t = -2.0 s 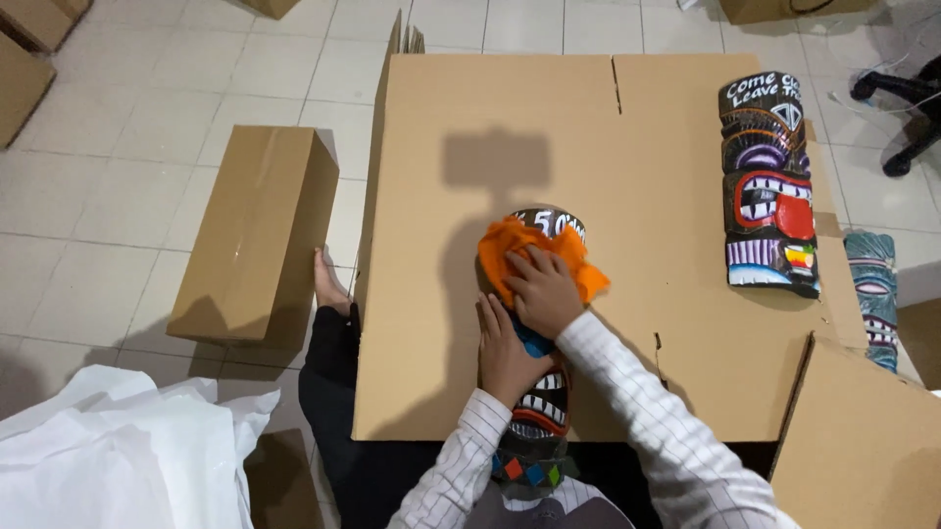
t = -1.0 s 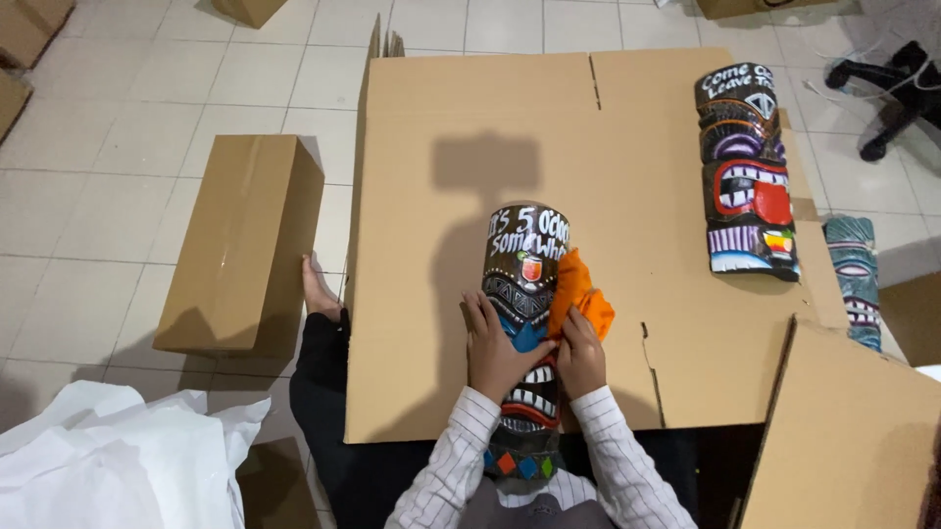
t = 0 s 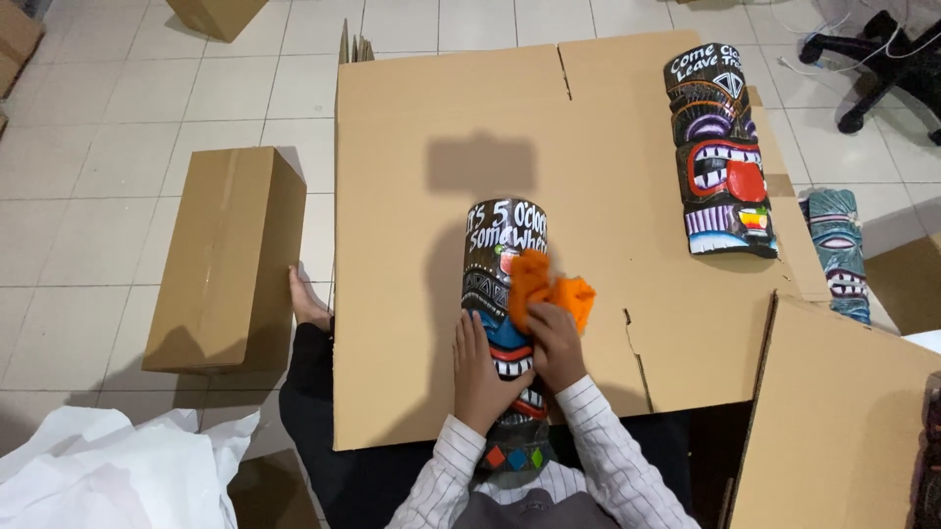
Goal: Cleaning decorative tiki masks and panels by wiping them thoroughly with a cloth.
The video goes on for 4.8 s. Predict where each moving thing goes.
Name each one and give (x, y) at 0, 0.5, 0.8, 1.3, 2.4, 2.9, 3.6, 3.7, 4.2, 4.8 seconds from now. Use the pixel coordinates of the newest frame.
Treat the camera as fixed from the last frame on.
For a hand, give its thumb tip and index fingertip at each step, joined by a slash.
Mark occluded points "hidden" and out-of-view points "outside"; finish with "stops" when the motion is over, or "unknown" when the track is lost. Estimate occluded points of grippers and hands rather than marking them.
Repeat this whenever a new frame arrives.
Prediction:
orange cloth: (547, 291) (553, 261) (555, 260) (570, 259) (517, 237) (525, 251) (553, 268) (552, 265) (552, 259) (562, 261)
"It's 5 o'clock somewhere" tiki mask: (509, 332) (510, 290) stops
left hand: (536, 369)/(475, 309) (540, 324)/(479, 271) (543, 322)/(479, 270) (543, 326)/(478, 272) (530, 320)/(487, 273) (523, 331)/(470, 278) (543, 319)/(470, 275) stops
right hand: (537, 325)/(521, 317) (545, 282)/(531, 274) (555, 274)/(541, 255) (552, 272)/(544, 256) (466, 265)/(472, 261) (517, 275)/(500, 263) (545, 298)/(527, 276) (546, 295)/(527, 269) (538, 301)/(519, 266) (547, 298)/(536, 268)

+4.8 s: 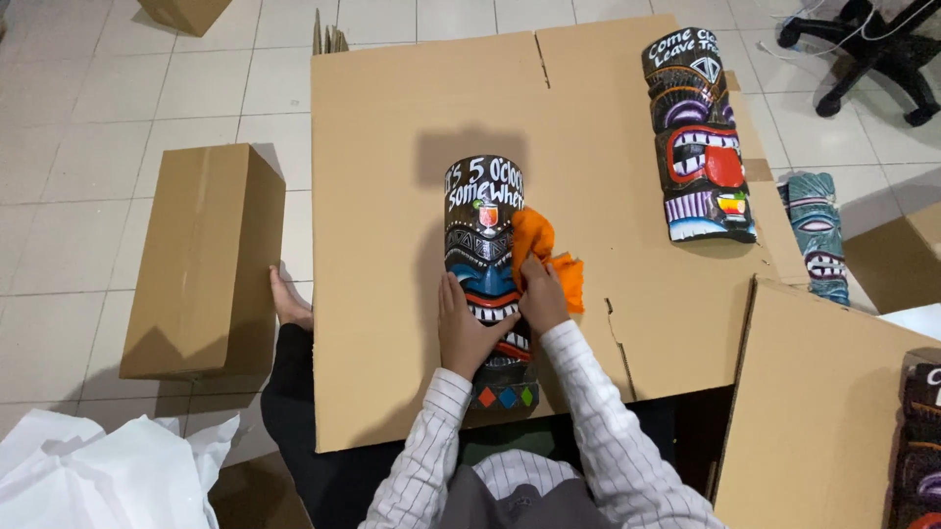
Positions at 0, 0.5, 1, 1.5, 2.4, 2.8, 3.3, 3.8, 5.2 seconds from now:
orange cloth: (544, 254) (561, 259) (549, 265) (546, 271) (509, 240) (512, 248) (504, 239) (491, 212) (494, 241)
left hand: (520, 316)/(448, 272) (522, 317)/(448, 274) (523, 317)/(450, 273) (520, 319)/(450, 276) (511, 344)/(451, 306) stops
right hand: (529, 292)/(518, 263) (536, 292)/(528, 279) (536, 301)/(518, 271) (528, 309)/(510, 281) (504, 281)/(471, 258) (523, 292)/(483, 267) (503, 277)/(467, 261) (464, 260)/(456, 260) (482, 281)/(464, 263)

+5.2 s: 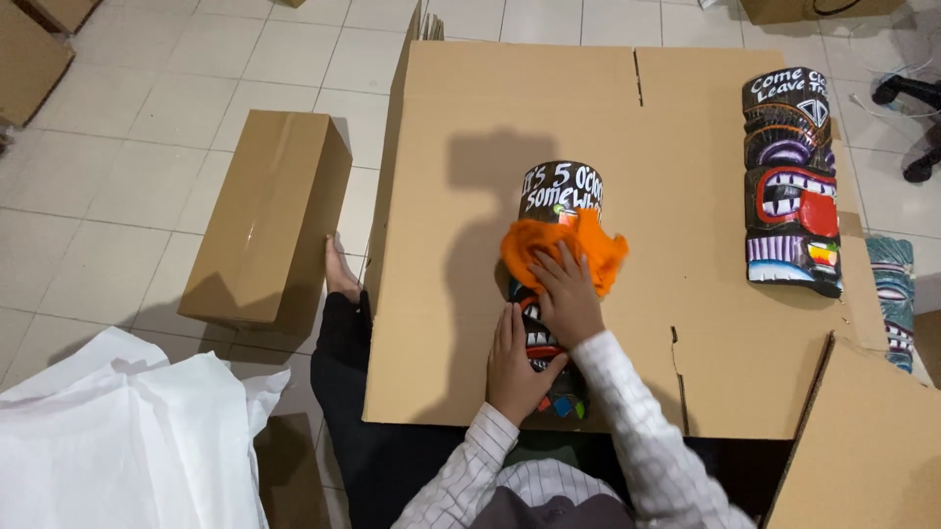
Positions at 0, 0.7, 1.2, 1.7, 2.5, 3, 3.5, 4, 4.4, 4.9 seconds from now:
orange cloth: (565, 250) (561, 260) (568, 268) (550, 250) (623, 286) (607, 289) (629, 294) (616, 296) (612, 291) (613, 300)
right hand: (545, 287)/(530, 267) (525, 297)/(516, 286) (552, 300)/(542, 284) (517, 299)/(517, 300) (593, 314)/(590, 296) (583, 314)/(574, 296) (622, 322)/(621, 299) (596, 321)/(588, 313) (586, 311)/(575, 302) (590, 319)/(582, 302)

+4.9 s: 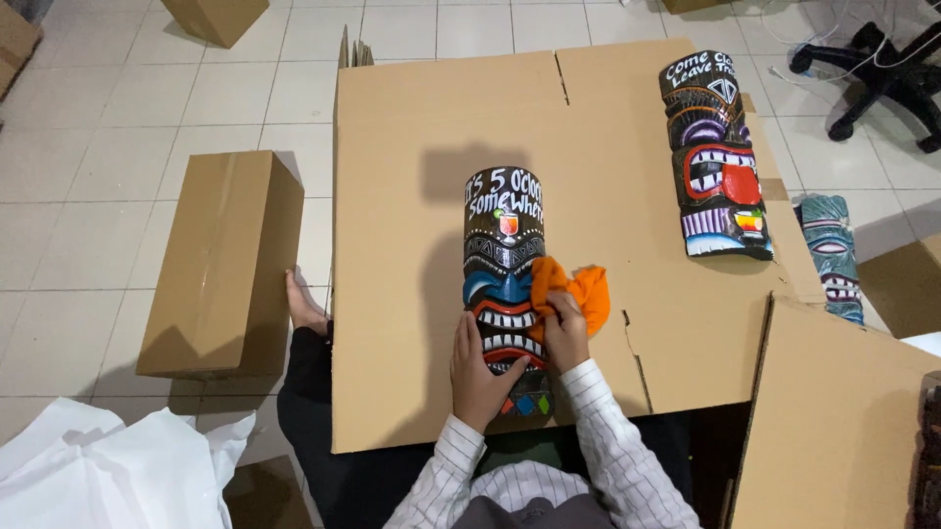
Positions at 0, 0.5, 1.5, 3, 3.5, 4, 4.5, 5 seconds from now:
orange cloth: (570, 291) (560, 283) (547, 276) (535, 284) (551, 287) (555, 288) (577, 302) (582, 307)
right hand: (552, 312)/(542, 297) (543, 303)/(527, 290) (522, 285)/(505, 282) (516, 308)/(497, 305) (547, 315)/(526, 308) (550, 310)/(529, 304) (563, 330)/(550, 314) (562, 335)/(551, 318)

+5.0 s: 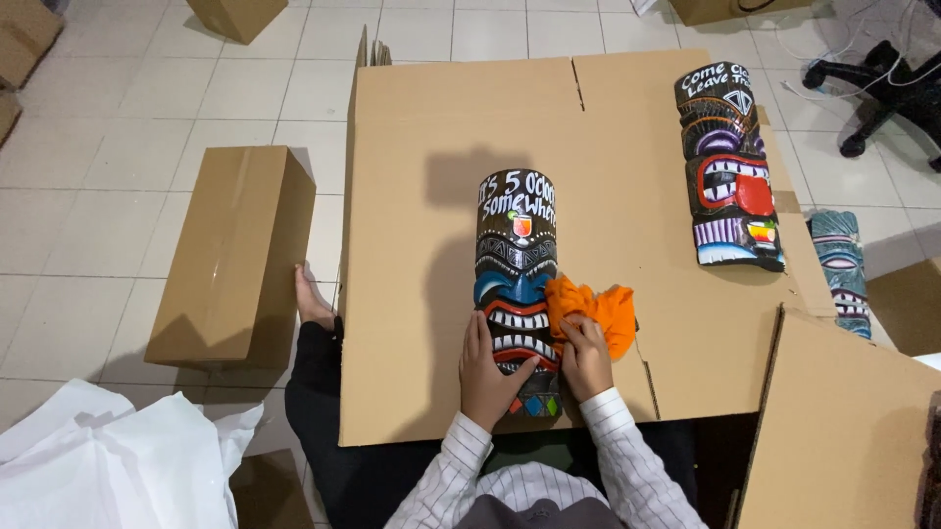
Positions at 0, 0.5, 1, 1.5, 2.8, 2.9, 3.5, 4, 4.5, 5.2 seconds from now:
orange cloth: (591, 312) (601, 348) (568, 295) (623, 386) (560, 311) (554, 312) (560, 304) (548, 321) (538, 333) (490, 336)
left hand: (540, 356)/(479, 311) (539, 357)/(478, 311) (541, 357)/(480, 312) (540, 358)/(479, 311) (538, 357)/(479, 312) (540, 357)/(480, 312) (541, 356)/(480, 311) (538, 356)/(479, 311) (537, 358)/(479, 312) (532, 361)/(458, 321)
right hand: (570, 339)/(559, 321) (601, 365)/(590, 356) (556, 336)/(554, 318) (627, 320)/(609, 332) (546, 335)/(564, 282) (546, 335)/(556, 289) (557, 311)/(553, 295) (553, 328)/(543, 313) (546, 341)/(532, 326) (492, 331)/(475, 329)

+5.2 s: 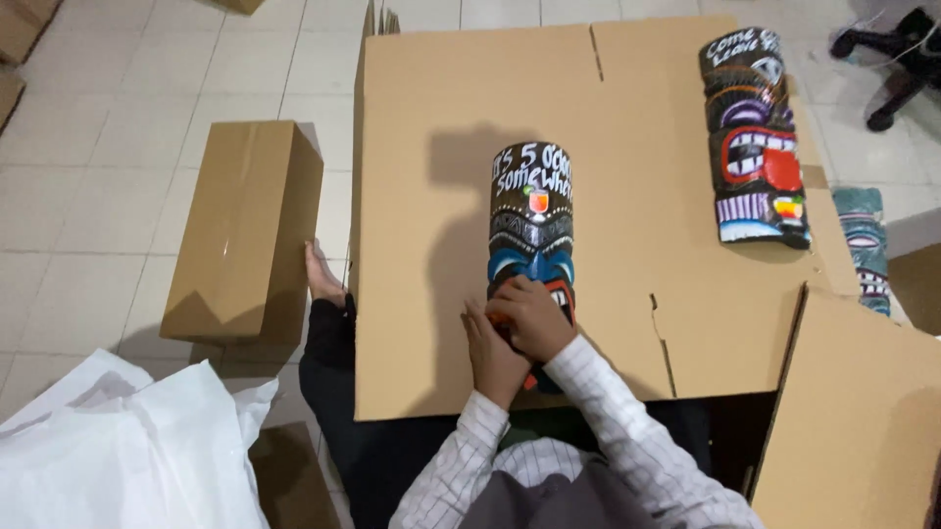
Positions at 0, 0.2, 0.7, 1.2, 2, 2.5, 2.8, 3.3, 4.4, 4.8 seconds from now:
orange cloth: (500, 316) (534, 313) (570, 313) (568, 308) (564, 324) (572, 300) (571, 315) (504, 290) (500, 292) (577, 312)
right hand: (502, 310)/(485, 309) (548, 320)/(526, 306) (571, 326)/(561, 312) (574, 334)/(548, 308) (558, 327)/(567, 299) (566, 332)/(555, 313) (582, 335)/(558, 302) (502, 320)/(495, 309) (495, 326)/(500, 318) (590, 335)/(557, 310)

